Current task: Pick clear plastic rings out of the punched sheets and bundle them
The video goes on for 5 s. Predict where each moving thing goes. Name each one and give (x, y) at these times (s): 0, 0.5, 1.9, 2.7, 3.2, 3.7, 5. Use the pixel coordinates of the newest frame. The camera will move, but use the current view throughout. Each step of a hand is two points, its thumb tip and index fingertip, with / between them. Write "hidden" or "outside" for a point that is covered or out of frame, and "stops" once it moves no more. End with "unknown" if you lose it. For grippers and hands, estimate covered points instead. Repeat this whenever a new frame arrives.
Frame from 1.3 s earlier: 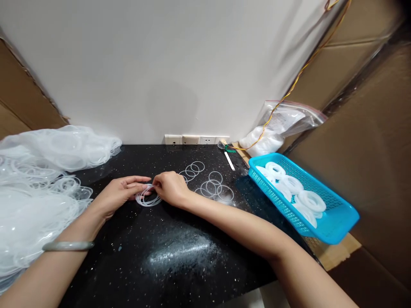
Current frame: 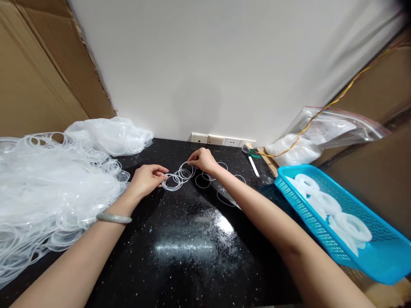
bundle of clear plastic rings: (173, 180) (173, 181) (162, 190) (163, 190) (168, 191) hidden (163, 188)
left hand: (171, 178)/(169, 174) (168, 181)/(168, 175) (162, 185)/(158, 186) (159, 184)/(159, 186) (164, 180)/(162, 180) unknown
right hand: (189, 164)/(188, 163) (195, 160)/(193, 160) (216, 158)/(214, 159) (226, 172)/(224, 172) (124, 161)/(126, 161) (138, 165)/(141, 165) (186, 198)/(183, 197)

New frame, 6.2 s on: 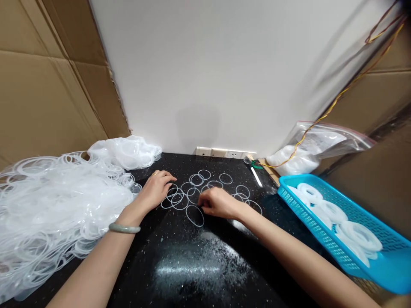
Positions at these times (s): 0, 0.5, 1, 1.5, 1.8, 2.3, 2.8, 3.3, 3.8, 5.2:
bundle of clear plastic rings: (173, 198) (173, 198) (173, 198) (173, 197) (171, 196) (165, 194) (179, 203) (178, 204) (185, 185) (192, 200)
left hand: (171, 183)/(177, 181) (171, 183)/(176, 181) (169, 192)/(170, 192) (162, 200)/(170, 194) (161, 195)/(163, 197) (156, 189)/(160, 190) (181, 193)/(187, 193) (173, 194)/(177, 196) (189, 178)/(194, 178) (191, 193)/(196, 194)
right hand: (207, 209)/(202, 210) (218, 231)/(217, 232) (218, 229)/(216, 229) (218, 231)/(216, 232) (218, 232)/(216, 233) (219, 234)/(216, 232) (218, 232)/(215, 230) (201, 216)/(202, 207) (209, 215)/(207, 213) (228, 178)/(227, 177)

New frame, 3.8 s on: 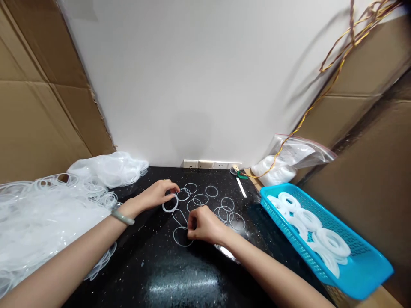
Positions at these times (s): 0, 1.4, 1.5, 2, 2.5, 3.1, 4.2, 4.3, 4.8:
bundle of clear plastic rings: (170, 203) (177, 218) (177, 217) (187, 209) (205, 197) (169, 238) (168, 240) (168, 240) (170, 245)
left hand: (173, 195)/(178, 194) (176, 210)/(180, 211) (175, 210)/(178, 211) (186, 203)/(191, 203) (204, 196)/(210, 185) (173, 234)/(177, 233) (167, 233)/(173, 236) (168, 233)/(174, 236) (171, 241)/(178, 245)
right hand: (192, 233)/(190, 232) (212, 192)/(211, 191) (216, 191)/(214, 189) (215, 193)/(216, 188) (213, 191)/(212, 190) (206, 213)/(205, 209) (196, 221)/(195, 220) (193, 218)/(192, 217) (120, 187)/(117, 182)

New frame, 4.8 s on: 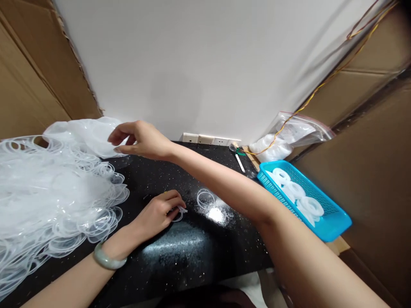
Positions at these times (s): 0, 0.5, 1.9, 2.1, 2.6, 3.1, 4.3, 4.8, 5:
bundle of clear plastic rings: (177, 211) (182, 206) (190, 195) (190, 196) (196, 197) (195, 201) (194, 201) (197, 194) (201, 191)
small bunch of thin clear rings: (224, 187) (224, 187) (224, 187) (224, 187) (224, 187) (225, 185) (232, 169) (224, 196) (224, 197)
left hand: (178, 207)/(186, 211) (188, 200)/(191, 202) (200, 190)/(195, 191) (200, 191)/(198, 189) (203, 191)/(199, 190) (196, 193)/(198, 195) (199, 193)/(201, 195) (200, 185)/(206, 184) (204, 184)/(209, 186)
right hand: (122, 153)/(116, 147) (233, 187)/(232, 189) (242, 190)/(239, 189) (243, 189)/(240, 189) (237, 186)/(232, 180) (234, 182)/(234, 181) (231, 171)/(232, 169) (223, 192)/(221, 188) (225, 191)/(224, 189)

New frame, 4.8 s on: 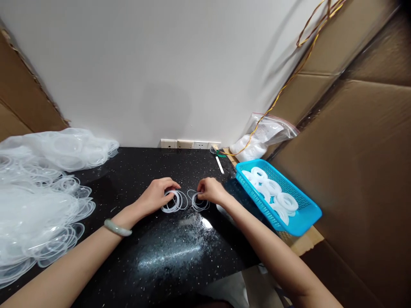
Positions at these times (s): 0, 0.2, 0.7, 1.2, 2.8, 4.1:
bundle of clear plastic rings: (171, 201) (175, 198) (189, 192) (195, 187) (286, 202) (286, 202)
left hand: (172, 192)/(180, 191) (174, 190)/(180, 192) (190, 190)/(192, 186) (194, 187)/(195, 177) (201, 198)/(203, 194) unknown
right hand: (200, 196)/(198, 193) (201, 195)/(201, 194) (193, 191)/(191, 181) (204, 187)/(200, 183) (301, 185)/(299, 182) unknown

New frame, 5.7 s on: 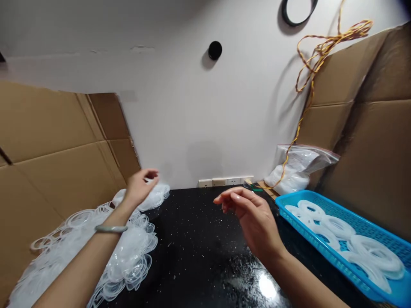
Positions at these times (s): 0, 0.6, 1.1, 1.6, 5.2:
punched clear plastic sheet: (153, 196) (147, 186) (176, 192) (205, 199) (230, 227)
left hand: (158, 177)/(156, 173) (151, 173)/(148, 175) (175, 158)/(176, 160) (201, 186)/(200, 180) unknown
right hand: (233, 195)/(223, 199) (183, 202)/(181, 200) (185, 155)/(188, 163) (206, 154)/(209, 163) (259, 226)/(260, 226)

